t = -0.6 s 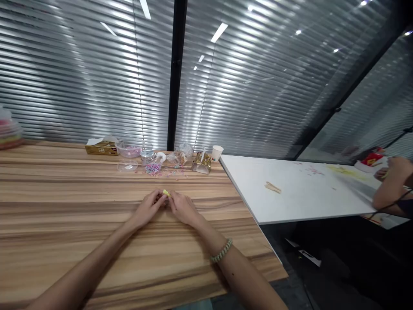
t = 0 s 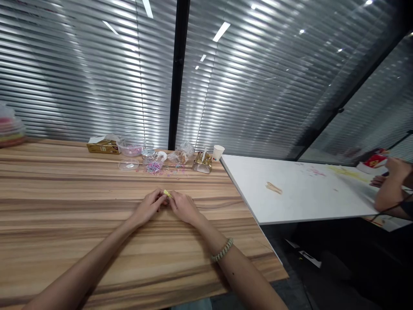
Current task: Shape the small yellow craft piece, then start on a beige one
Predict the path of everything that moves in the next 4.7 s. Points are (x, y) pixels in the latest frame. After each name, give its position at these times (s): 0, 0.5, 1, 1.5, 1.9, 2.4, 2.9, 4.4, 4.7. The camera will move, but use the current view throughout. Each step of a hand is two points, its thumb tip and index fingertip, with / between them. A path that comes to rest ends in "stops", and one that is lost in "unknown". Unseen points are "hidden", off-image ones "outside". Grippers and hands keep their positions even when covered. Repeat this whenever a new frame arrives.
small yellow craft piece: (167, 194) (167, 194) (167, 195) (168, 193) (169, 190) (172, 189) (174, 187) (164, 195) (167, 192)
left hand: (169, 195)/(166, 201) (169, 196)/(165, 202) (168, 196)/(166, 202) (169, 195)/(168, 200) (170, 194)/(169, 199) (171, 202)/(175, 200) (172, 199)/(174, 201) (163, 194)/(161, 203) (169, 198)/(161, 211)
right hand: (170, 199)/(168, 199) (169, 199)/(168, 199) (170, 200)/(167, 199) (170, 198)/(168, 196) (171, 195)/(170, 193) (173, 193)/(172, 190) (174, 190)/(173, 189) (170, 198)/(166, 196) (172, 197)/(168, 194)

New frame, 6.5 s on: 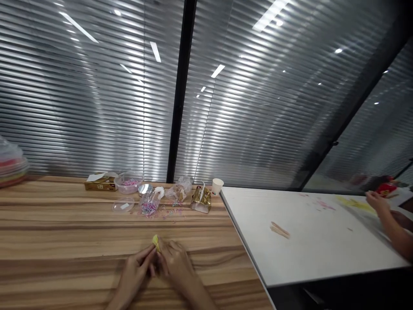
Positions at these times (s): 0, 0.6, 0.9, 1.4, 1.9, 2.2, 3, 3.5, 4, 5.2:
small yellow craft piece: (156, 242) (158, 243) (161, 246) (165, 252) (166, 245) (165, 241) stops
left hand: (157, 250)/(161, 245) (158, 250)/(158, 245) (160, 253)/(161, 249) (161, 255)/(164, 254) (161, 255)/(164, 253) (163, 257)/(165, 256) (162, 258)/(166, 254) (161, 258)/(166, 256) stops
right hand: (160, 256)/(156, 236) (161, 258)/(157, 240) (161, 261)/(158, 245) (162, 260)/(157, 256) (163, 250)/(163, 248) (164, 246)/(166, 246) (161, 246)/(162, 249) stops

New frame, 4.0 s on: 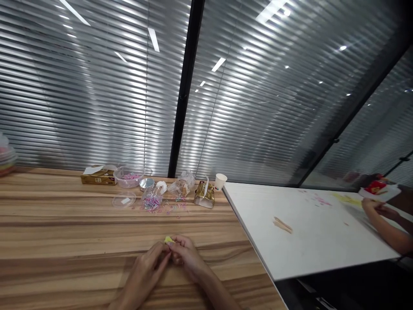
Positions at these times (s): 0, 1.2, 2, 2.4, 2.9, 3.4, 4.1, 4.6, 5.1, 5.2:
left hand: (168, 255)/(172, 253) (168, 254)/(172, 255) (172, 251)/(173, 249) (170, 251)/(174, 250) (164, 250)/(174, 244) (169, 252)/(171, 256) (172, 258)/(173, 263) (168, 244)/(166, 257) (162, 239)/(164, 240) (164, 239)/(165, 240)
right hand: (168, 243)/(168, 246) (168, 242)/(167, 245) (173, 237)/(172, 241) (172, 240)/(171, 242) (176, 240)/(169, 235) (171, 241)/(163, 242) (174, 239)/(169, 247) (176, 237)/(172, 241) (175, 246)/(168, 247) (174, 246)/(167, 247)

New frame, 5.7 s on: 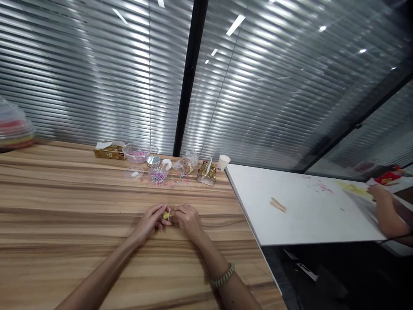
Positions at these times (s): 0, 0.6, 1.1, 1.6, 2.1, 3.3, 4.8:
small yellow craft piece: (166, 215) (167, 211) (170, 207) (171, 209) (171, 207) outside hidden
left hand: (169, 206)/(169, 212) (163, 201)/(165, 202) (171, 211)/(167, 207) (168, 208)/(165, 203) (169, 209)/(168, 205) (39, 238)/(45, 233) (95, 288)/(100, 270)
right hand: (175, 214)/(169, 216) (173, 211)/(171, 214) (170, 210)/(169, 206) (169, 212)/(168, 210) (176, 205)/(174, 208) (198, 200)/(196, 201) (276, 210)/(269, 203)

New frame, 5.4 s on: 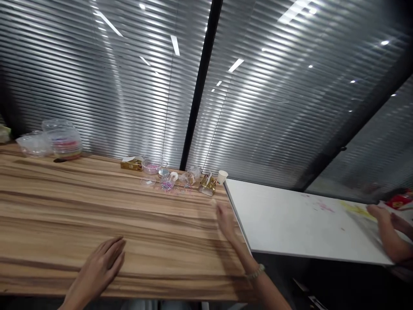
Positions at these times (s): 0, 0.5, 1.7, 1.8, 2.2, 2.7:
beige craft strips: (215, 204) (171, 217) (169, 220) (169, 219) (172, 215) (176, 206)
left hand: (122, 254)/(125, 242) (122, 253)/(124, 239) (123, 252)/(126, 242) (132, 247)/(135, 237) (173, 211)/(172, 209) (173, 206)/(171, 209)
right hand: (217, 208)/(213, 204) (179, 212)/(175, 203) (172, 220)/(167, 219) (172, 219)/(166, 217) (174, 214)/(169, 210) (178, 207)/(178, 206)

